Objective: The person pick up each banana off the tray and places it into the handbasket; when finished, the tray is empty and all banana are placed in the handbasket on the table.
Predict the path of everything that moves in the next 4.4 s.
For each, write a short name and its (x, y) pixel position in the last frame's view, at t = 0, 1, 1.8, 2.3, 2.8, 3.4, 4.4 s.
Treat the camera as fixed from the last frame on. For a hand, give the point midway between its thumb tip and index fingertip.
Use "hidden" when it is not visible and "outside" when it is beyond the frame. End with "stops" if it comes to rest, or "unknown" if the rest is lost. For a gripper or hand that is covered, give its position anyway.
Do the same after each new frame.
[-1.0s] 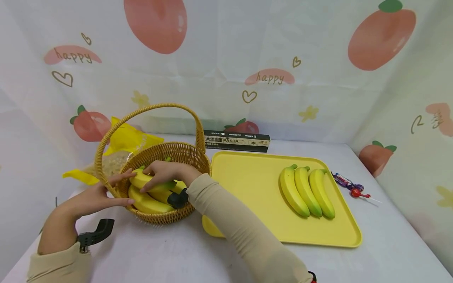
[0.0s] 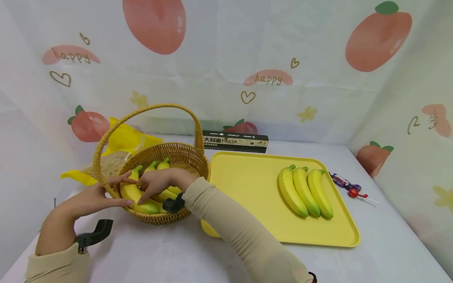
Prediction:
yellow banana: (289, 192) (289, 192) (289, 192) (289, 192) (289, 192) (285, 191) (277, 188)
right hand: (138, 200) (177, 178) (241, 176) (269, 180) (282, 181) (282, 186) (277, 189)

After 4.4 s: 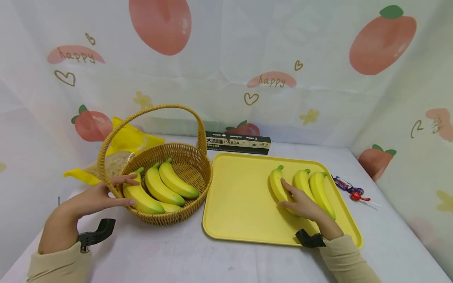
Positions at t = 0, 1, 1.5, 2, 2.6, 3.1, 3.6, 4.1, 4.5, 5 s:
yellow banana: (280, 190) (246, 179) (217, 176) (187, 177) (169, 181) (157, 185) (155, 188) stops
right hand: (279, 191) (247, 185) (220, 182) (189, 182) (166, 184) (153, 183) (152, 186) (155, 181) (170, 181) (197, 190)

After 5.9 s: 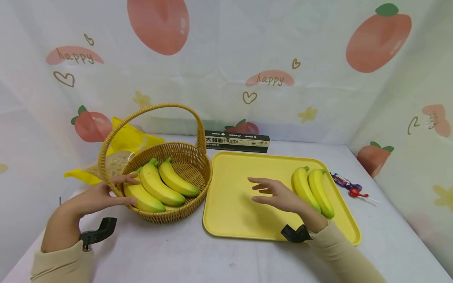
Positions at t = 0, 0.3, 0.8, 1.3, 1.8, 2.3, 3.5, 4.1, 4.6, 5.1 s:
yellow banana: (303, 192) (303, 192) (303, 192) (303, 192) (300, 191) (296, 192) (287, 184) (268, 179) (246, 177) (225, 173)
right hand: (248, 190) (264, 189) (291, 178) (297, 176) (294, 180) (291, 184) (286, 184) (268, 182) (245, 182) (225, 177)

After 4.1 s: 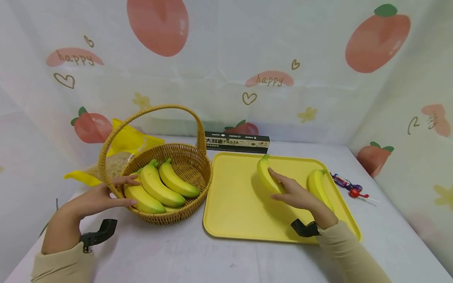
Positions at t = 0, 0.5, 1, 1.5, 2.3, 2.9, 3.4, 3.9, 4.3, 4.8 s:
yellow banana: (268, 179) (246, 178) (225, 173) (204, 172) (173, 169) (169, 175) (169, 178) stops
right hand: (268, 183) (245, 183) (225, 178) (205, 177) (168, 166) (163, 172) (165, 172) (168, 170) (181, 168) (213, 165)

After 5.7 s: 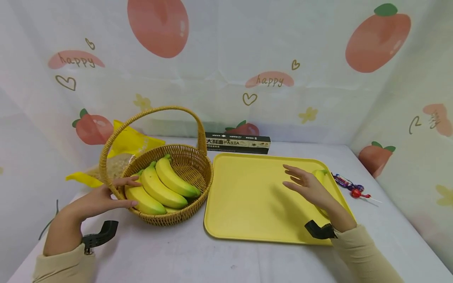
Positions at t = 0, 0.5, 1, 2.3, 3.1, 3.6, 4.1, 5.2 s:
yellow banana: (321, 191) (321, 191) (319, 194) (302, 180) (268, 167) (235, 171) (196, 167) (185, 169)
right hand: (282, 175) (312, 176) (322, 182) (301, 179) (267, 171) (236, 176) (196, 169) (176, 166)

